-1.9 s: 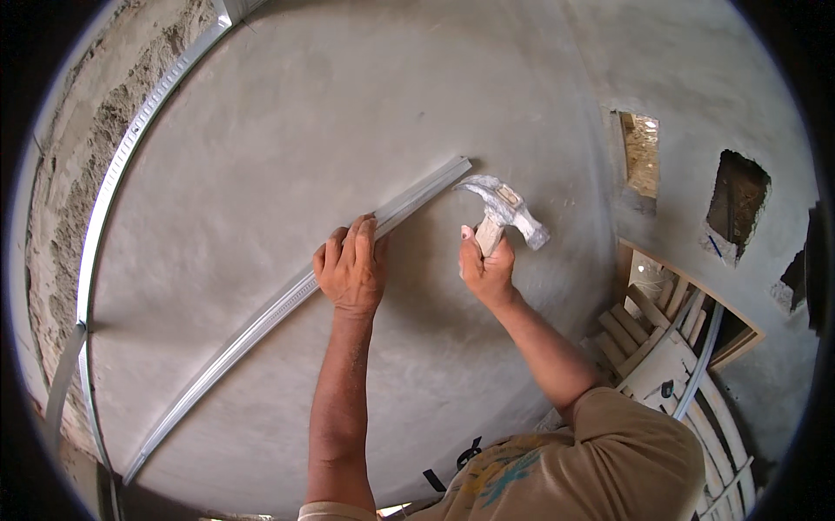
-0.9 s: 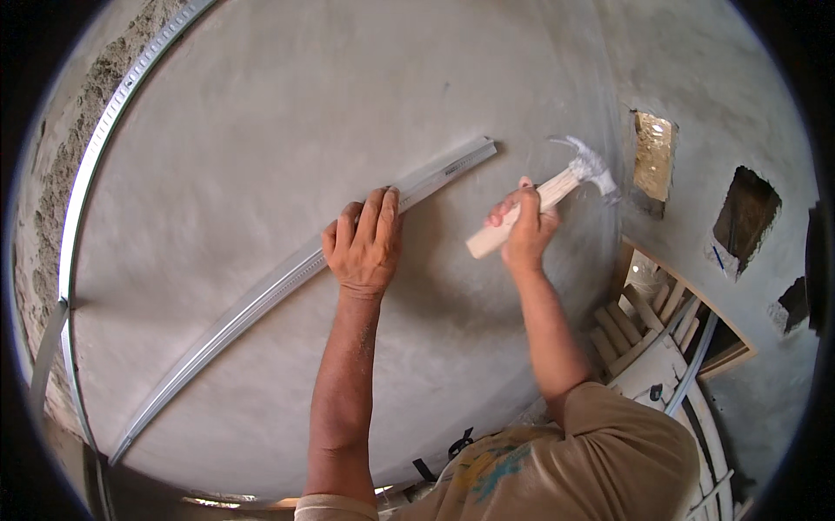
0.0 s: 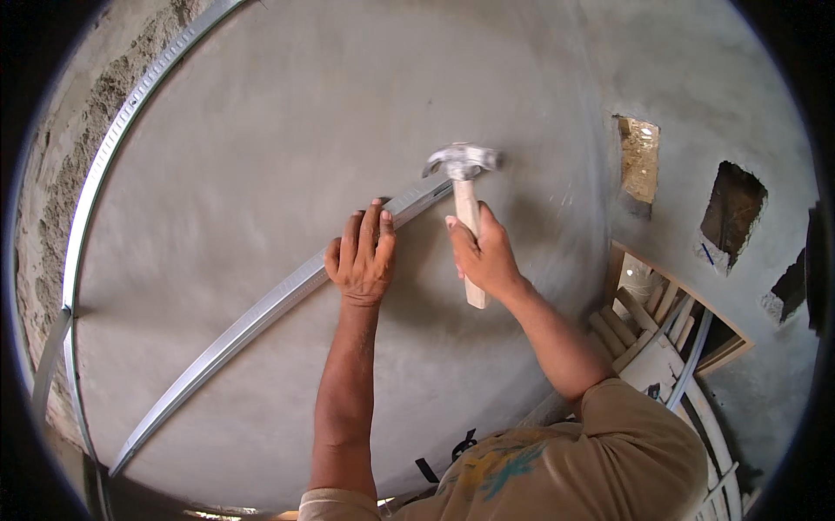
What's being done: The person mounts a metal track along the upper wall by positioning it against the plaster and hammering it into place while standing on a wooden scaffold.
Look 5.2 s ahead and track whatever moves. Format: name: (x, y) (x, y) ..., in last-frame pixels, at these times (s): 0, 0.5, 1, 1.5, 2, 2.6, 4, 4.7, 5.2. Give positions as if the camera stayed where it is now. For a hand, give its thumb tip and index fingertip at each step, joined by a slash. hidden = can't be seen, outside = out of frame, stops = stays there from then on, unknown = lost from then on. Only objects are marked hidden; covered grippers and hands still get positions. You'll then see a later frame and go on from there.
claw hammer with wooden handle: (467, 211) (542, 221) (479, 188) (462, 192) (478, 168) (472, 123) (599, 198) (537, 332) (585, 322)
long silver metal track: (305, 279) (289, 250) (279, 243) (282, 250) (286, 246) (217, 309) (384, 460) (447, 437) (437, 444)
left hand: (381, 218)/(386, 210) (372, 197)/(369, 190) (380, 184)/(367, 157) (380, 184)/(369, 160) (380, 185)/(372, 160) (405, 177)/(395, 167) (457, 402)/(449, 389) (458, 436)/(451, 430) (449, 442)/(438, 435)
right hand: (453, 222)/(466, 228) (524, 225)/(527, 229) (463, 198)/(474, 206) (430, 198)/(441, 190) (448, 178)/(462, 173) (461, 139)/(461, 114) (592, 229)/(599, 195) (550, 328)/(524, 311) (556, 326)/(556, 310)

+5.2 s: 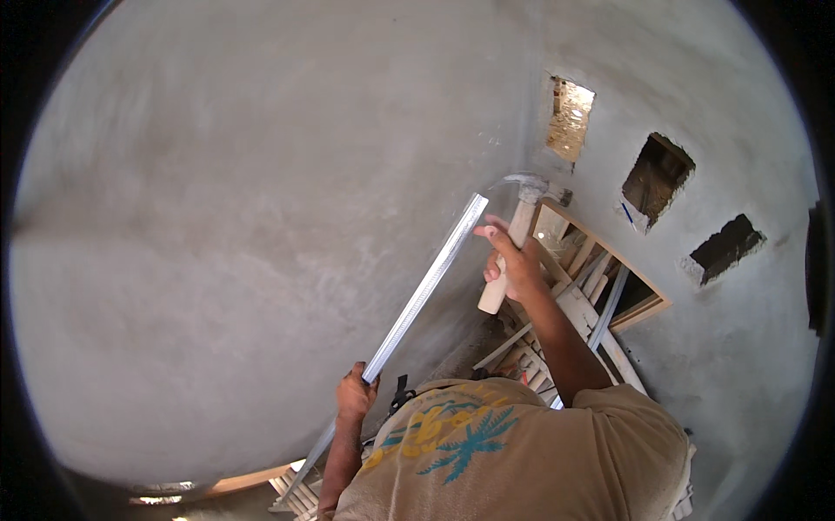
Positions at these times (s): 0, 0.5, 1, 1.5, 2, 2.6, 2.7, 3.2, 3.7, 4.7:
claw hammer with wooden handle: (517, 232) (498, 230) (494, 227) (542, 294) (590, 331) (554, 340) stops
long silver metal track: (365, 378) (365, 387) (396, 346) (437, 357) (420, 345) hidden hidden hidden (427, 322) (407, 312)
long silver metal track: (509, 343) (509, 343) (509, 343) (509, 343) (509, 343) (509, 343) (509, 343) (509, 343) (534, 324) (575, 357)
left hand: (378, 375)/(365, 368) (380, 385)/(364, 377) (412, 337)/(389, 310) (452, 366)/(439, 347) (439, 343)/(425, 335) (421, 336)/(419, 328) (415, 325)/(416, 321) (429, 308)/(430, 305) (422, 307)/(420, 304) (407, 311)/(408, 321)
right hand: (491, 229)/(487, 221) (464, 235)/(468, 240) (454, 234)/(453, 238) (519, 296)/(516, 301) (581, 323)/(581, 328) (543, 351)/(552, 348) (545, 344)/(555, 340) (525, 338)/(537, 340) (507, 339)/(508, 343) (582, 456)/(596, 458)

